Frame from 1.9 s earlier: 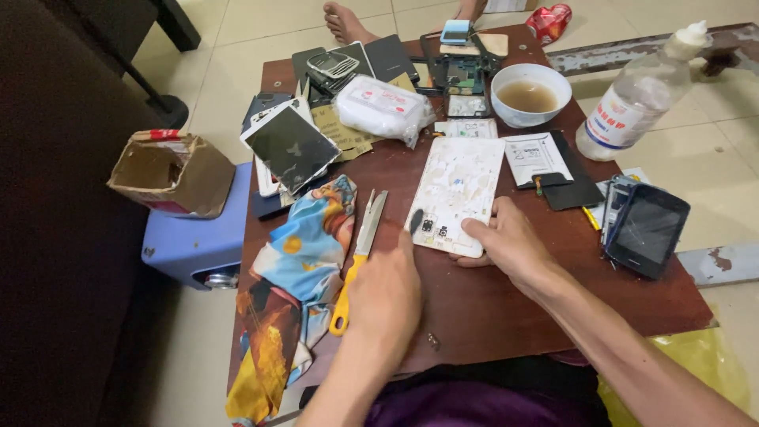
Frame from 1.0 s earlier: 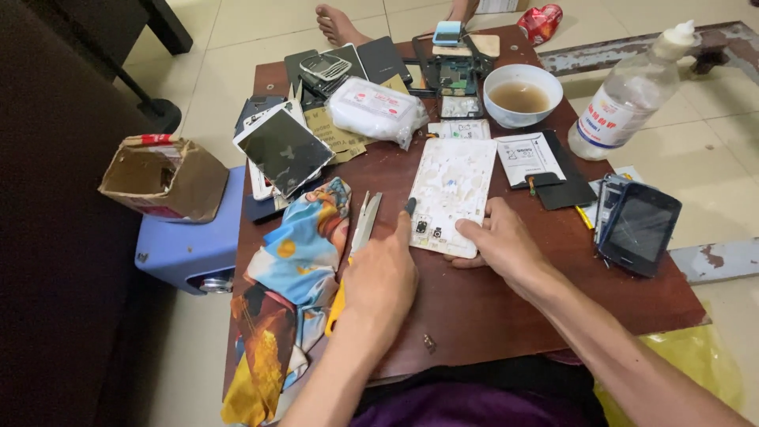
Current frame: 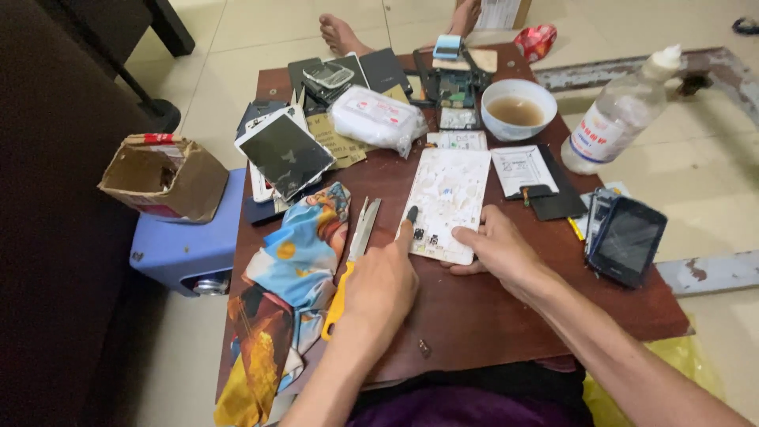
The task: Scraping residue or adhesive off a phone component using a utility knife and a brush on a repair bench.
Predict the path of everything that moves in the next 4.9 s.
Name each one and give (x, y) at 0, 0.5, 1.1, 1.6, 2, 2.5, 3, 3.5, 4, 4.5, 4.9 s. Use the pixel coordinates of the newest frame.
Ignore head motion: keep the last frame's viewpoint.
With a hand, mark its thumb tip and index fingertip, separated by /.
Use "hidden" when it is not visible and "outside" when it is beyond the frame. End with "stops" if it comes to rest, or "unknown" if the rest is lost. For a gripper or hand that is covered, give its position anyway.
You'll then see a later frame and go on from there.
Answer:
yellow and black toothbrush: (407, 225) (407, 239) (412, 240) (405, 227) (416, 235) (417, 229) (420, 249) (421, 226) (410, 243) (418, 235) (420, 244)
left hand: (397, 261)/(407, 227) (391, 279)/(404, 242) (400, 282)/(411, 244) (389, 258)/(407, 226) (402, 270)/(419, 236) (405, 266)/(411, 224) (403, 293)/(412, 246) (407, 265)/(419, 228) (390, 286)/(409, 247) (404, 278)/(412, 231) (405, 293)/(415, 241)

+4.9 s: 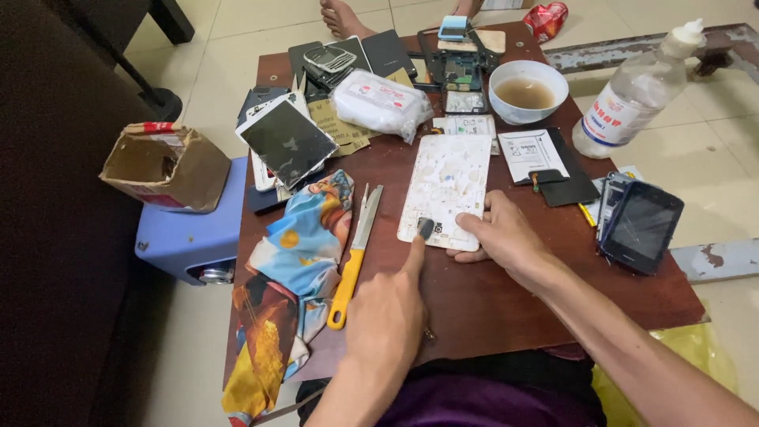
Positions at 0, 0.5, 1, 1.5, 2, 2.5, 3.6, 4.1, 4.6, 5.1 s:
white phone back cover: (446, 191) (446, 189) (449, 189) (459, 182) (447, 188) (446, 186) (447, 187) (446, 188) (449, 186) (442, 190)
yellow and black toothbrush: (420, 240) (432, 242) (394, 237) (411, 235) (411, 222) (403, 240) (421, 238) (427, 222) (417, 238) (422, 223)
left hand: (405, 289)/(415, 237) (408, 283)/(428, 239) (372, 278)/(388, 235) (397, 268)/(408, 239) (402, 255)/(411, 224) (399, 284)/(393, 238) (410, 288)/(417, 237) (411, 262)/(426, 224) (400, 286)/(412, 242) (405, 262)/(420, 223)

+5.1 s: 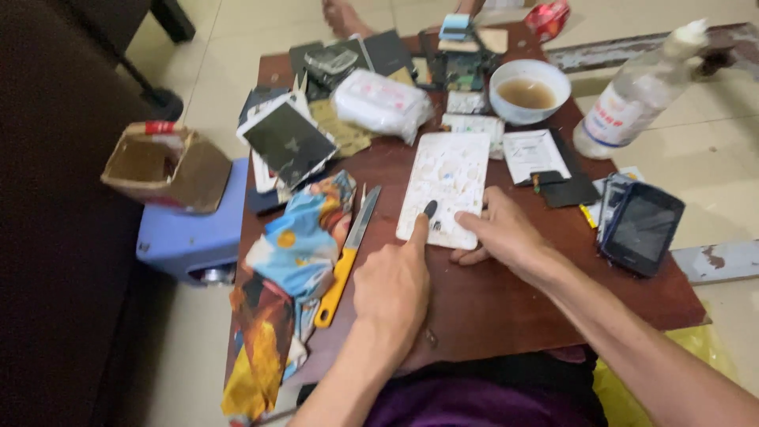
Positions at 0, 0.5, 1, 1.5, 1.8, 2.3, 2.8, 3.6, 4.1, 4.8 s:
yellow and black toothbrush: (425, 221) (431, 241) (413, 226) (412, 220) (415, 216) (421, 241) (447, 251) (416, 249) (416, 244) (418, 239)
left hand: (407, 259)/(422, 221) (417, 286)/(429, 244) (398, 262)/(414, 229) (397, 252)/(415, 222) (404, 255)/(408, 211) (407, 290)/(416, 238) (431, 300)/(446, 251) (397, 258)/(422, 251) (409, 235)/(391, 246) (416, 232)/(391, 243)

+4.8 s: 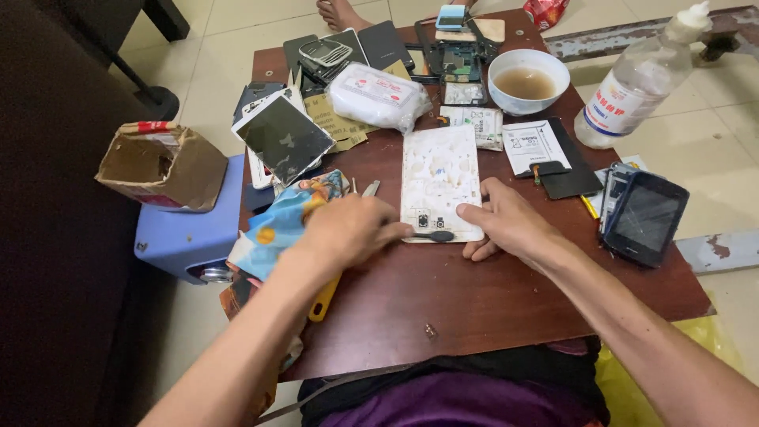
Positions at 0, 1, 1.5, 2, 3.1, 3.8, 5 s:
yellow and black toothbrush: (414, 235) (421, 235) (439, 229) (434, 231) (423, 216) (426, 218) (323, 221)
colorful printed cloth: (263, 256) (263, 256) (263, 256) (263, 256) (263, 256) (263, 256) (248, 271)
left hand: (412, 227)/(387, 239) (394, 267)/(413, 232) (433, 266)/(431, 238) (429, 269)/(427, 251) (414, 255)/(416, 222) (424, 257)/(417, 222) (328, 238)/(324, 227)
right hand: (463, 207)/(473, 202) (463, 207)/(472, 206) (465, 209)/(472, 207) (462, 212)/(471, 207) (463, 208)/(471, 206) (464, 211)/(471, 204) (335, 217)/(339, 167)

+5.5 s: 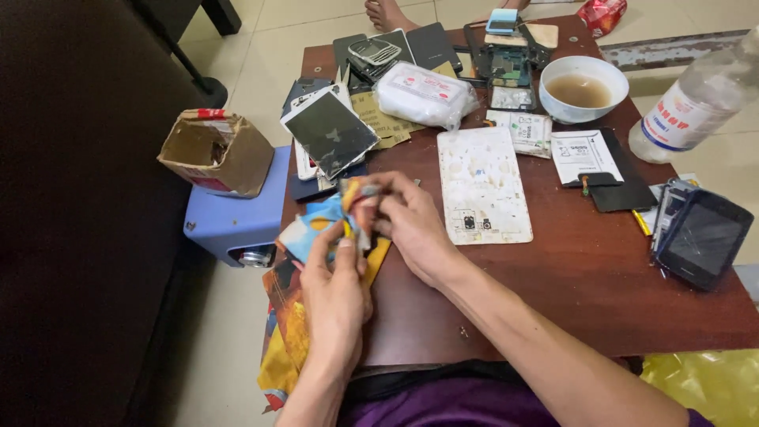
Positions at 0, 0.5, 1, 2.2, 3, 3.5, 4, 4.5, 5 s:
white phone back cover: (483, 185) (483, 185) (483, 185) (485, 184) (508, 220) stops
yellow and black toothbrush: (347, 229) (371, 241) (371, 242) (374, 218) (427, 191) (439, 218) (434, 195) (458, 214) (494, 229)
colorful printed cloth: (314, 243) (331, 245) (362, 237) (345, 242) stops
left hand: (345, 242)/(346, 221) (359, 245)/(372, 224) (349, 259)/(364, 241) (365, 229)/(374, 207) (403, 205)/(418, 193) (407, 229)/(428, 223) (410, 211)/(422, 207) (429, 237)/(462, 215) (463, 248)/(476, 239)
right hand: (380, 205)/(365, 186) (382, 187)/(372, 198) (410, 176)/(392, 192) (431, 181)/(470, 144) (511, 289)/(571, 202) (511, 291)/(571, 210) (510, 291)/(567, 210) stops

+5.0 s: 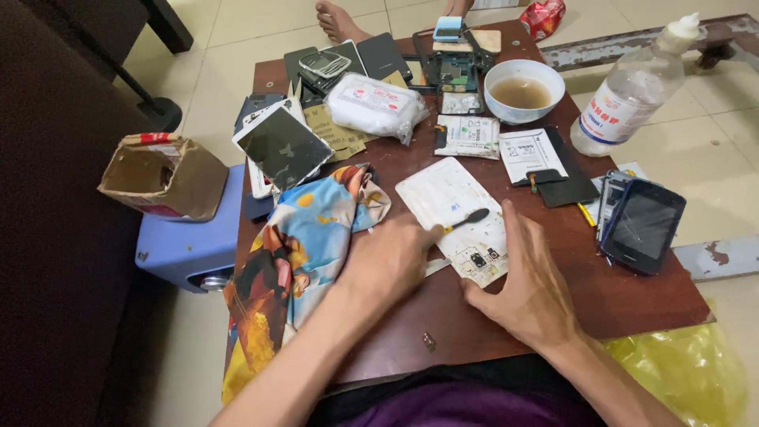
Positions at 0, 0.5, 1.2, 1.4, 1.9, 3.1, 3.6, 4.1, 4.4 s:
yellow and black toothbrush: (447, 229) (406, 186) (391, 195) (417, 177) (393, 196) (386, 205) (425, 187) (443, 212) (454, 231)
left hand: (418, 250)/(432, 240) (394, 204)/(391, 206) (370, 214)/(380, 212) (400, 188)/(399, 195) (374, 220)/(375, 217) (364, 223)/(369, 224) (413, 217)/(419, 213) (423, 237)/(434, 229) (433, 255)/(447, 245)
right hand: (467, 285)/(508, 203) (471, 284)/(509, 205) (464, 285)/(493, 214) (468, 286)/(486, 228) stops

